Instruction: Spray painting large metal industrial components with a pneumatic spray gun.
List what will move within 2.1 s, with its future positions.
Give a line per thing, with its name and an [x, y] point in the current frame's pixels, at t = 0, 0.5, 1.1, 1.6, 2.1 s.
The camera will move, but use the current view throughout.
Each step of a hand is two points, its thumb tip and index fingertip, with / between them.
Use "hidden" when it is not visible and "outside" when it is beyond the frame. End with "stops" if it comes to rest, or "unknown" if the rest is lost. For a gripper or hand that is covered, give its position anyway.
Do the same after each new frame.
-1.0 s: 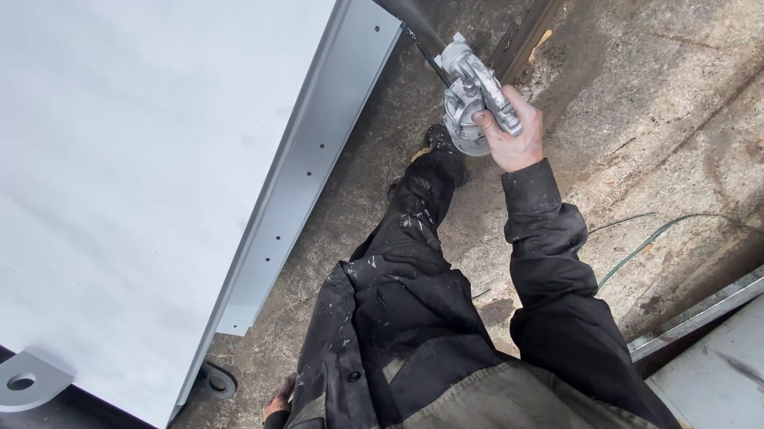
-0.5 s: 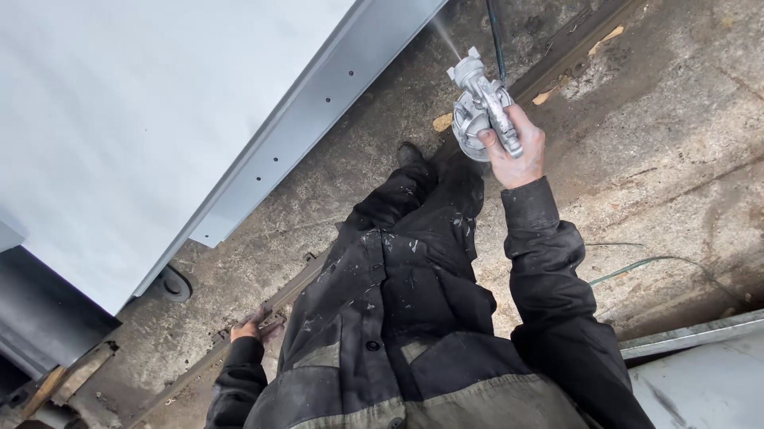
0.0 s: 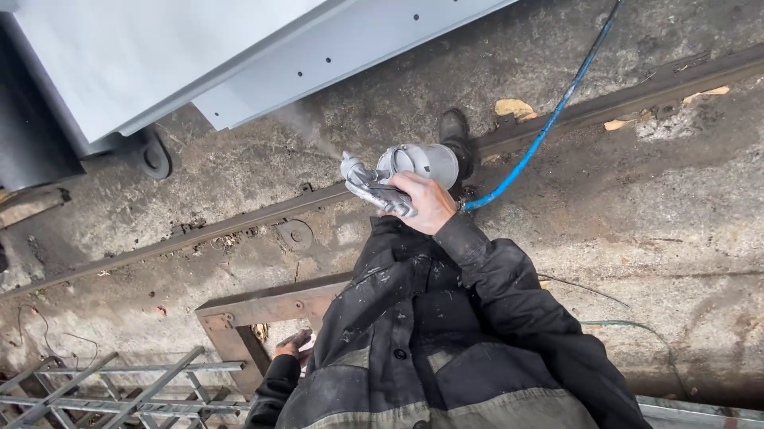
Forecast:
silver pneumatic spray gun with paint cup and blue hose: [400, 176] [445, 162] outside outside hidden
left hand: [297, 329]/[304, 329] [316, 241]/[318, 245] outside outside outside
right hand: [382, 213]/[387, 184] [452, 205]/[443, 161] outside outside unknown

